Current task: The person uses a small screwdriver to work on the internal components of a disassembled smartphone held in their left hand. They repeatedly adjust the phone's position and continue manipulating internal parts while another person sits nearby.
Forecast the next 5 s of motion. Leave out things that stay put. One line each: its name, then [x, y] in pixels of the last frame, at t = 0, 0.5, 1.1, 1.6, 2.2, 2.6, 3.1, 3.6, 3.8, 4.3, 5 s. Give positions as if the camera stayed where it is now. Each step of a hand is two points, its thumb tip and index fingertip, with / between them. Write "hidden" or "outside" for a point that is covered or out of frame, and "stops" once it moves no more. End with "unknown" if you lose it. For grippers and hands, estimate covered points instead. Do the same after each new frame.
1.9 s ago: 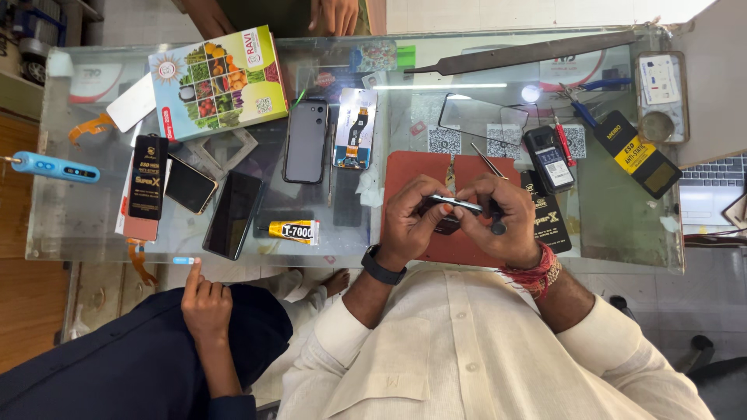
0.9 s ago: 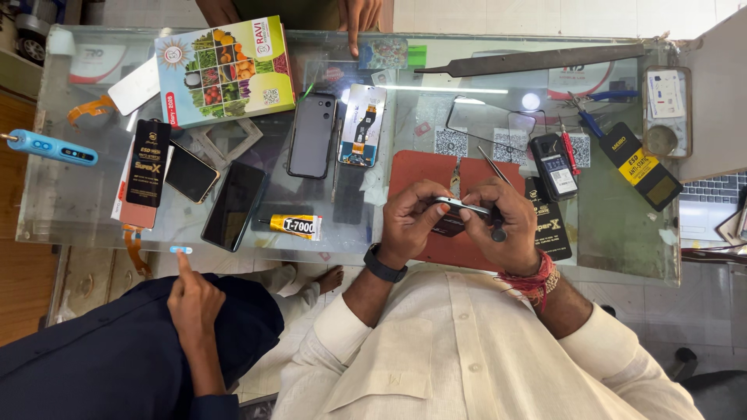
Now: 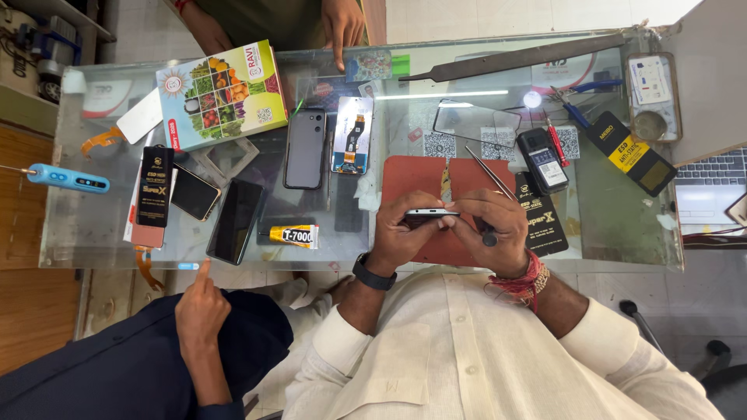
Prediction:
disassembled smartphone: [430, 216] [429, 214] [439, 225] [440, 223] [445, 225] [451, 226] [457, 227] [459, 227] [459, 228] [463, 232] [451, 223]
small dark screwdriver: [487, 233] [469, 231] [489, 232] [483, 231] [485, 231] [498, 236] [493, 242] [507, 247] [507, 250] [515, 254] [504, 240]
left hand: [444, 221]/[440, 205] [409, 203]/[397, 196] [423, 218]/[418, 212] [427, 223]/[428, 209] [442, 222]/[443, 212] [442, 223]/[443, 215] [451, 227]/[457, 221] [451, 229]/[455, 219] [453, 232]/[466, 223] [453, 232]/[466, 224] [439, 220]/[438, 209]
right hand: [444, 218]/[453, 206] [440, 218]/[440, 201] [453, 232]/[460, 217] [454, 227]/[458, 219] [452, 224]/[456, 217] [467, 228]/[473, 220] [464, 229]/[471, 223] [478, 236]/[484, 229] [477, 237]/[483, 230] [484, 243]/[494, 235] [469, 227]/[473, 218]

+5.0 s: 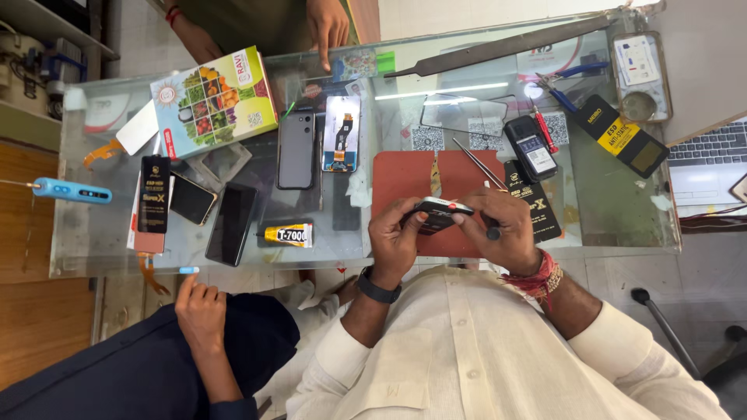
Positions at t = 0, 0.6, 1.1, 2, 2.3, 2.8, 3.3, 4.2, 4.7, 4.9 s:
disassembled smartphone: [439, 213] [435, 206] [409, 208] [415, 223] [413, 221] [412, 218] stops
small dark screwdriver: [491, 228] [486, 216] [465, 234] [442, 276] [441, 271] [452, 273] [442, 264] [479, 240] [490, 196] [496, 212]
left hand: [427, 212]/[426, 201] [438, 205]/[432, 188] [383, 190]/[381, 178] [381, 213]/[392, 214] [383, 203]/[390, 204] [381, 201]/[388, 202] [387, 193]/[375, 198] [429, 252]/[386, 190] [432, 250]/[399, 189] [430, 251]/[402, 194]
right hand: [456, 217]/[459, 207] [451, 207]/[452, 197] [431, 241]/[433, 199] [448, 256]/[432, 236] [440, 264]/[431, 237] [447, 271]/[433, 237] [444, 257]/[427, 233] [462, 225]/[458, 224] [486, 200]/[480, 191] [487, 207]/[489, 200]

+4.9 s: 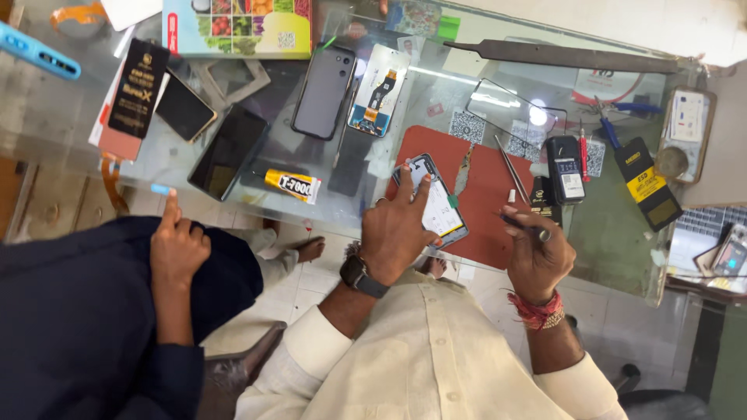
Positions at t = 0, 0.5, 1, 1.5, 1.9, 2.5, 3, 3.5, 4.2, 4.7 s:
small dark screwdriver: [523, 226] [520, 199] [502, 164] [497, 162] [498, 164] [462, 150] [443, 149] [440, 150] [422, 156] [424, 151]
left hand: [436, 244]/[427, 177] [434, 244]/[426, 175] [433, 244]/[419, 178] [434, 241]/[418, 179] [435, 242]/[419, 179] [433, 241]/[420, 183] [435, 234]/[419, 179] [433, 226]/[419, 181] [430, 223]/[421, 180] [435, 236]/[421, 178]
right hand: [514, 218]/[521, 212] [511, 202]/[547, 178] [491, 167]/[527, 138] [487, 166]/[519, 137] [490, 169]/[521, 140] [451, 159]/[482, 124] [436, 154]/[462, 119] [433, 154]/[455, 121] [422, 149]/[413, 127] [433, 150]/[420, 123]

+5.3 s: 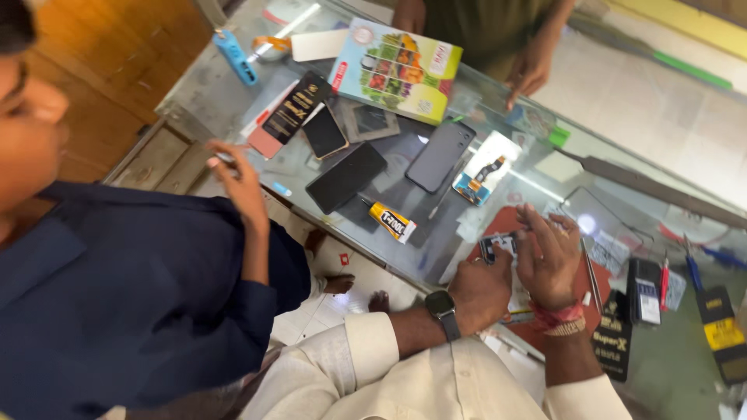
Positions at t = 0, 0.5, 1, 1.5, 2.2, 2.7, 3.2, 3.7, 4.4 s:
disassembled smartphone: [504, 271] [506, 278] [509, 277] [466, 283] [455, 292] [469, 293] [512, 276] stops
small dark screwdriver: hidden hidden hidden hidden hidden hidden [555, 224] [590, 249] [593, 248]
left hand: [502, 291]/[501, 252] [497, 293]/[498, 263] [503, 287]/[509, 253] [462, 294]/[462, 288] [448, 287]/[445, 287] [459, 294]/[454, 294] [497, 294]/[509, 256] stops
right hand: [524, 231]/[526, 206] [516, 236]/[525, 211] [516, 233]/[523, 212] [506, 247]/[505, 215] [494, 252]/[499, 225] [510, 252]/[510, 225] [541, 229]/[567, 200] [582, 249]/[618, 224] [578, 249]/[620, 225]

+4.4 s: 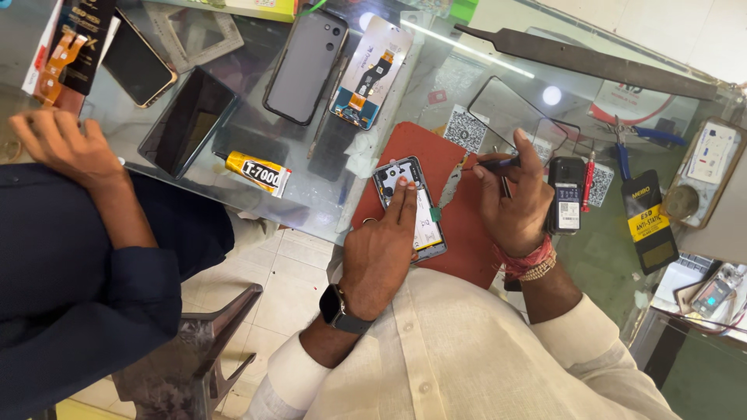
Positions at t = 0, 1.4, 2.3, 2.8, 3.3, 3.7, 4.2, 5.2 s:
small dark screwdriver: [496, 163] [413, 157] [384, 177] [381, 176] [379, 176] [372, 179] hidden hidden
left hand: [398, 232]/[407, 186] [401, 240]/[407, 195] [402, 239]/[403, 201] [409, 238]/[406, 207] [403, 227]/[404, 195] [404, 231]/[405, 203] [408, 236]/[406, 208] [410, 242]/[411, 208]
right hand: [483, 165]/[522, 131] [398, 165]/[427, 123] [385, 182]/[378, 157] [385, 177]/[359, 161] [386, 173]/[368, 150] [379, 180]/[364, 162] [368, 193]/[361, 161] [379, 178]/[361, 158]

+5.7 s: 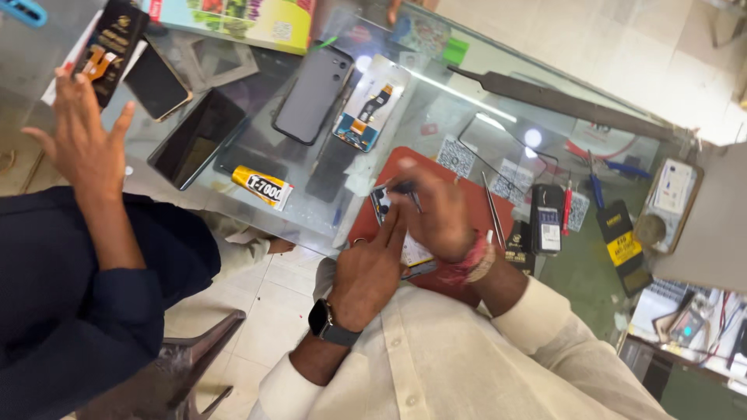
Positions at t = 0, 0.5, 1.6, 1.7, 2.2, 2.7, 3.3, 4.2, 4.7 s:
small dark screwdriver: [403, 187] [487, 181] [487, 183] [468, 182] [419, 185] [418, 185] [417, 186] [392, 209] hidden
left hand: [404, 271]/[400, 220] [405, 274]/[402, 215] [392, 255]/[402, 210] [395, 258]/[402, 211] [397, 256]/[402, 213] [397, 255]/[402, 216] [397, 260]/[402, 216] [400, 257]/[399, 229] [401, 253]/[402, 226]
right hand: [394, 193]/[407, 163] [472, 185]/[509, 159] [466, 187]/[513, 160] [447, 189]/[491, 152] [401, 195]/[433, 155] [400, 194]/[430, 154] [400, 196]/[431, 156] [390, 212]/[391, 190] [379, 211]/[376, 196]

